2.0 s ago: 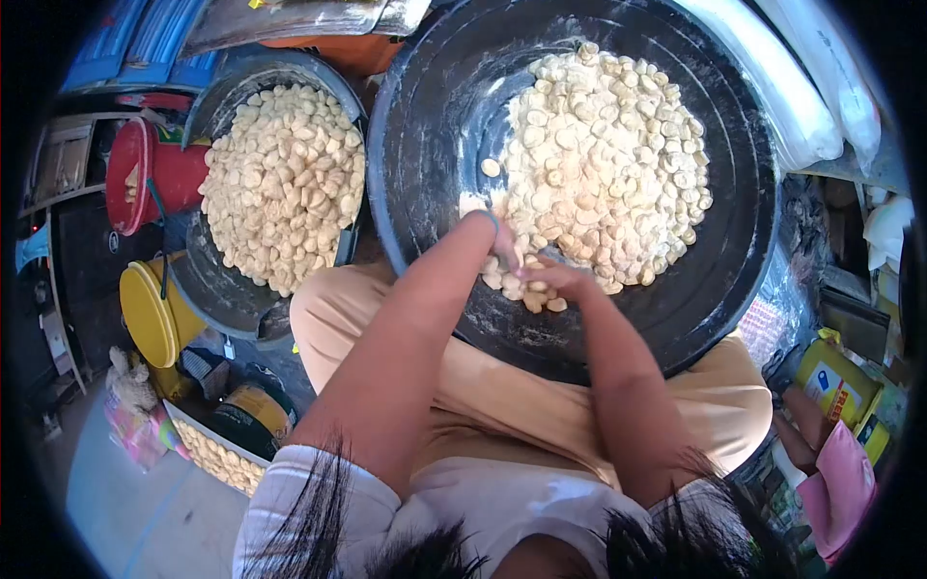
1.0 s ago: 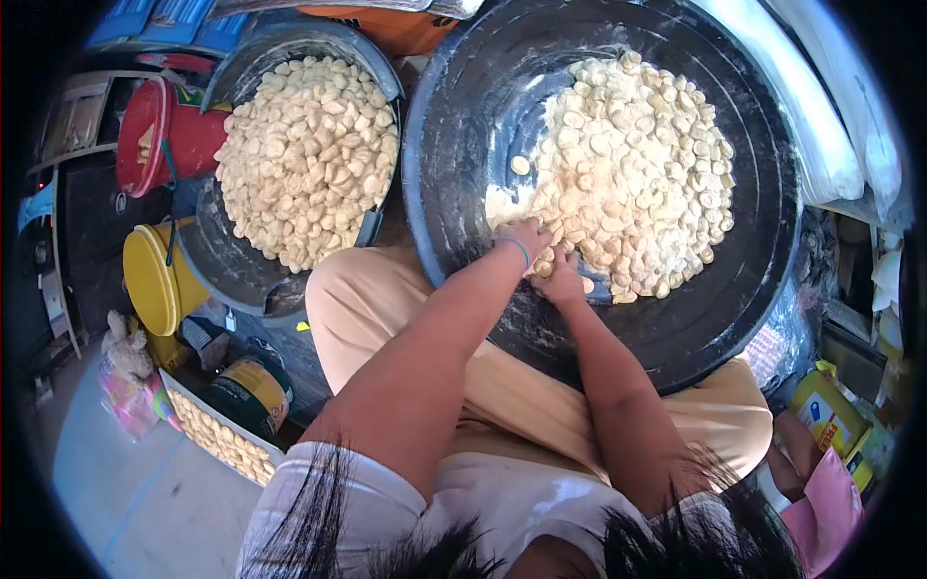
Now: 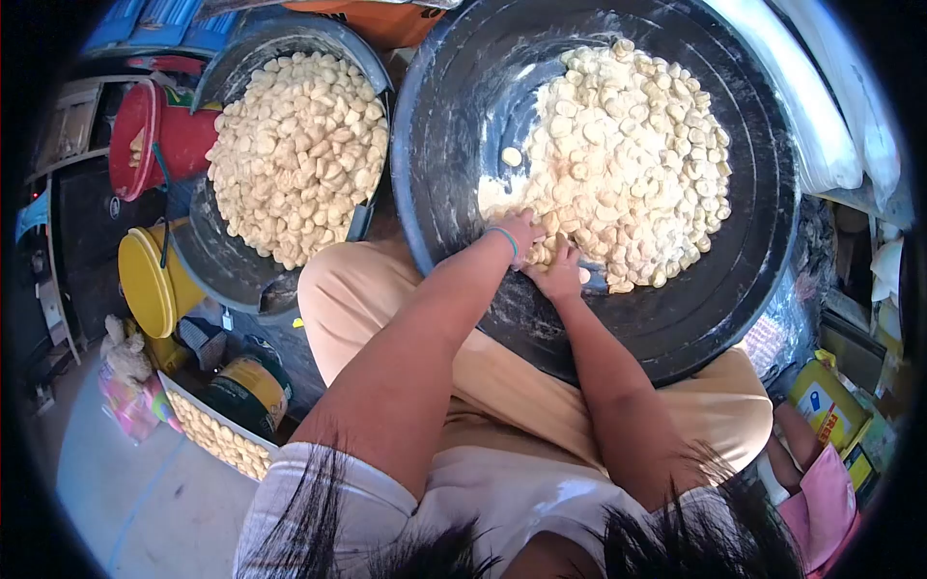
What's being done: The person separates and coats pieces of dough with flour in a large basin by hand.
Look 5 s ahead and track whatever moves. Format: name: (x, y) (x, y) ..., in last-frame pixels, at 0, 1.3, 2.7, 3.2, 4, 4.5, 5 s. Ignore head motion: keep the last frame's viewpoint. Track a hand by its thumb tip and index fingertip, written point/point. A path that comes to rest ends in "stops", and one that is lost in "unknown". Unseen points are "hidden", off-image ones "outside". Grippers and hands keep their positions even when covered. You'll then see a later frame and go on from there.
handful of floured dough pieces: (542, 250) (282, 186) hidden hidden hidden hidden hidden
handful of floured dough pieces: hidden hidden (524, 249) (519, 239) (530, 249) (542, 264) (297, 157)
left hand: (517, 264)/(538, 235) (226, 187)/(218, 172) (508, 254)/(517, 230) (508, 196)/(516, 190) (517, 227)/(520, 223) (517, 265)/(518, 257) (308, 161)/(304, 141)
right hand: (531, 269)/(558, 237) (311, 180)/(319, 146) (513, 267)/(526, 235) (516, 265)/(527, 230) (527, 251)/(525, 229) (532, 259)/(524, 240) (513, 203)/(531, 182)

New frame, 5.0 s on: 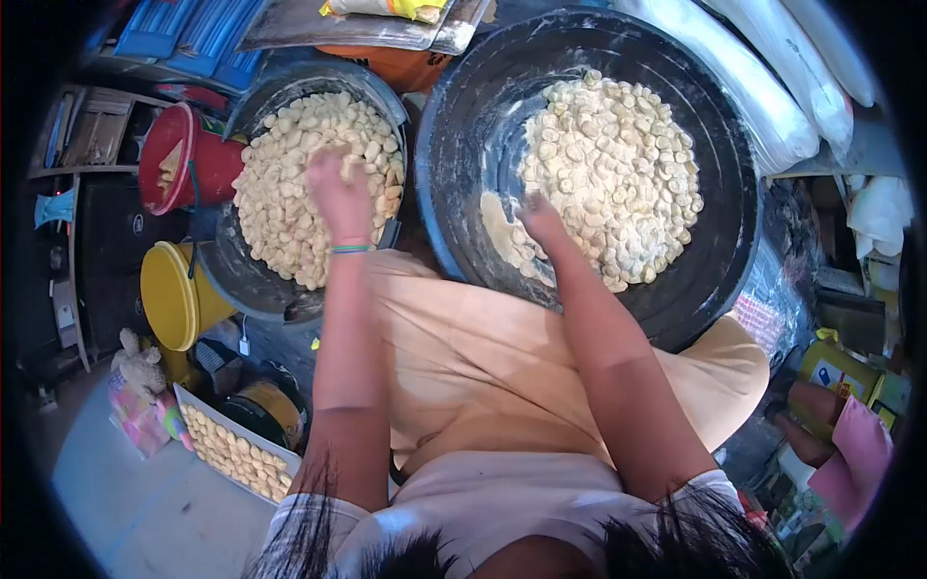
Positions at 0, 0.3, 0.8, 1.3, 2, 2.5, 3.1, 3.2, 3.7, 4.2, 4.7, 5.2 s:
small clump of floured dough pieces: hidden hidden hidden (301, 125) (317, 201) hidden hidden hidden hidden hidden hidden hidden
handful of floured dough pieces: hidden hidden hidden hidden hidden hidden (529, 238) (532, 240) (526, 234) (563, 275) (545, 279) (399, 182)
left hand: (354, 166)/(351, 150) (504, 164)/(507, 160) (312, 127)/(306, 125) (302, 124)/(297, 117) (319, 202)/(314, 184) (278, 199)/(268, 187) (522, 214)/(523, 209) (523, 242)/(523, 236) (509, 246)/(510, 240) (511, 263)/(510, 256) (516, 275)/(511, 268) (303, 161)/(293, 159)
right hand: (513, 212)/(526, 196) (516, 261)/(520, 248) (393, 153)/(389, 133) (391, 153)/(390, 130) (373, 153)/(376, 138) (330, 153)/(343, 126) (517, 251)/(538, 245) (505, 262)/(517, 243) (524, 267)/(525, 243) (563, 283)/(564, 263) (554, 290)/(552, 275) (428, 184)/(423, 143)

